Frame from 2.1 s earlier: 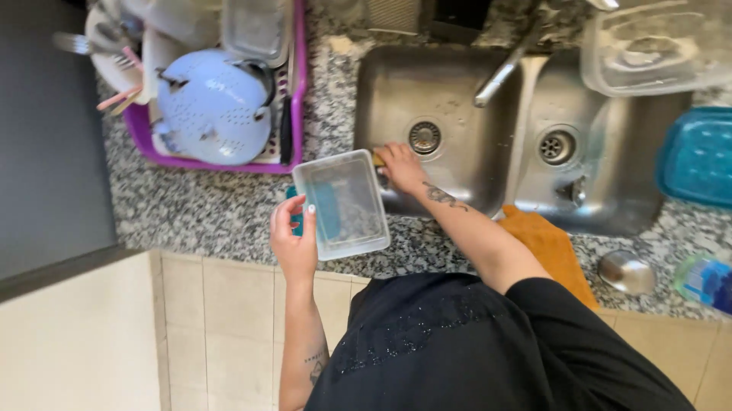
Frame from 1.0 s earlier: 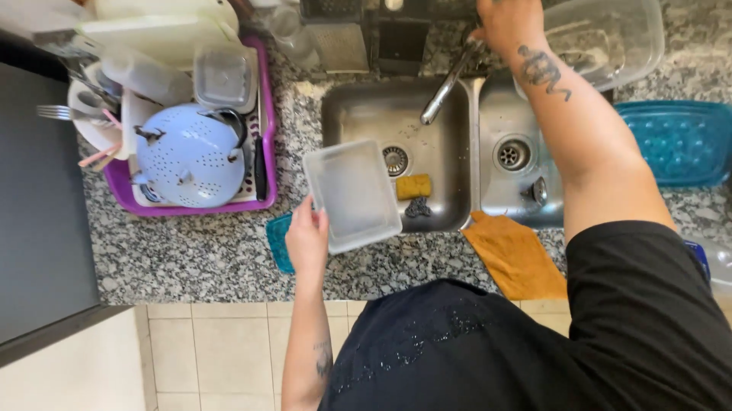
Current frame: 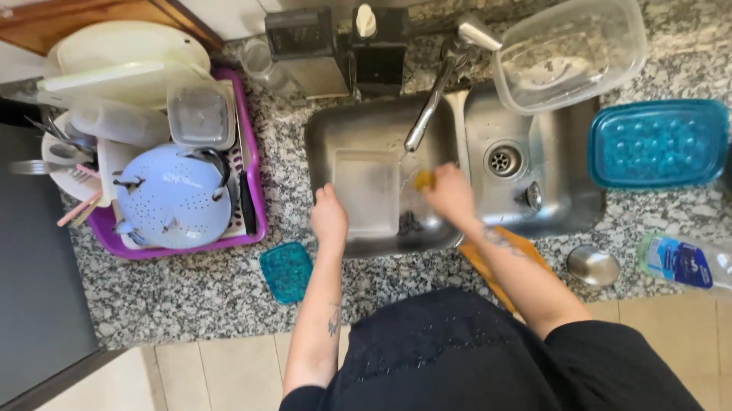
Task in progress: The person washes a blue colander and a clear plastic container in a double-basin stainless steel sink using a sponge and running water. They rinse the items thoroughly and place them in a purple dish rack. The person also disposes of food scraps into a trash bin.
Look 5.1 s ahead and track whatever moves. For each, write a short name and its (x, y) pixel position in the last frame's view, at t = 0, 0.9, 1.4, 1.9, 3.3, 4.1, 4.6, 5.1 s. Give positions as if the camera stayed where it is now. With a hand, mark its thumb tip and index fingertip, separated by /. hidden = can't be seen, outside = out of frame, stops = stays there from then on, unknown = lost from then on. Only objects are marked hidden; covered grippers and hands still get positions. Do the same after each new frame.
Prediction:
clear square plastic container: (366, 193) (380, 199) (377, 199) (374, 177) (386, 188) (383, 161) (386, 164) (371, 168)
yellow sponge: (426, 180) (372, 38) (444, 149) (418, 140) (391, 135) (400, 145) (369, 172) (367, 201)
left hand: (330, 200)/(329, 189) (350, 43)/(351, 33) (395, 233)/(391, 216) (391, 214)/(397, 201) (336, 171)/(355, 188) (375, 170)/(345, 153) (365, 173)/(343, 152) (353, 170)/(329, 149)
right hand: (424, 189)/(434, 180) (371, 43)/(373, 43) (445, 130)/(442, 123) (411, 133)/(412, 132) (391, 128)/(390, 127) (392, 159)/(400, 138) (373, 180)/(364, 165) (368, 199)/(360, 186)

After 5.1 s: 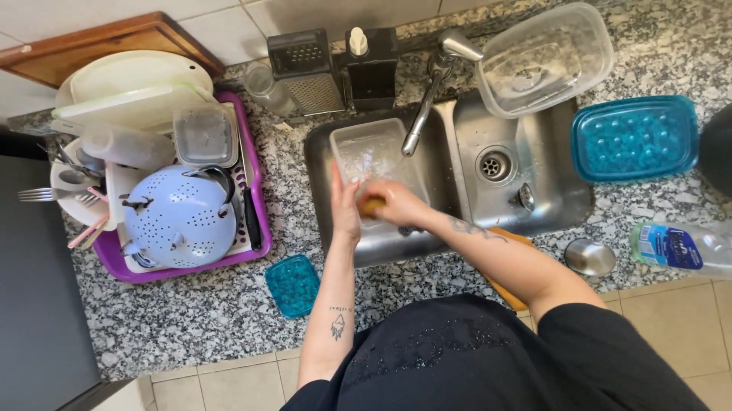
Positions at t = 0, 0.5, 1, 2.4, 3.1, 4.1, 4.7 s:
clear square plastic container: (375, 171) (390, 189) (371, 170) (398, 188) (404, 165) (393, 184) (413, 171)
yellow sponge: (372, 204) (370, 157) hidden (430, 220) stops
left hand: (358, 174)/(334, 156) (364, 190)/(345, 167) (373, 183)/(338, 167) (337, 195)/(365, 197) (341, 172)/(364, 178) (336, 170)/(352, 168) (360, 173)/(369, 178)
right hand: (372, 203)/(364, 192) (381, 161)/(372, 157) (404, 201)/(422, 203) (425, 170)/(415, 153) (349, 178)/(353, 149) (365, 179)/(356, 160) (456, 154)/(457, 139)

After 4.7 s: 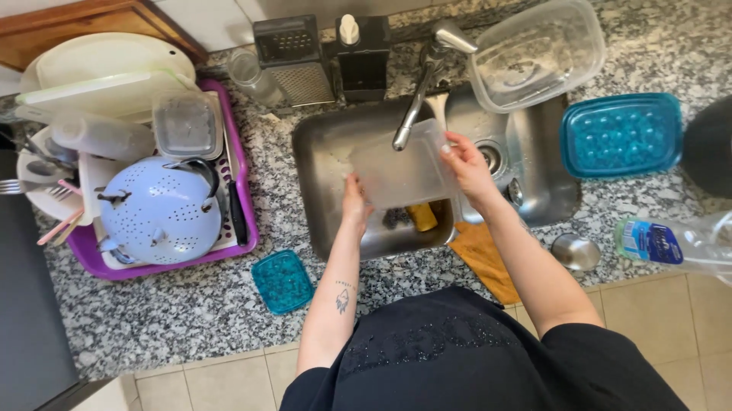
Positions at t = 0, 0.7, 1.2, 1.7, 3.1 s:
clear square plastic container: (401, 167) (350, 182) (410, 172) (351, 204) (127, 236)
left hand: (348, 169)/(357, 173) (320, 218)/(322, 196) (375, 204)/(355, 181) (312, 228)/(288, 212) (32, 275)/(33, 267)
right hand: (445, 150)/(446, 134) (398, 141)/(381, 143) (461, 185)/(459, 153) (413, 187)/(397, 181) (185, 294)/(146, 292)

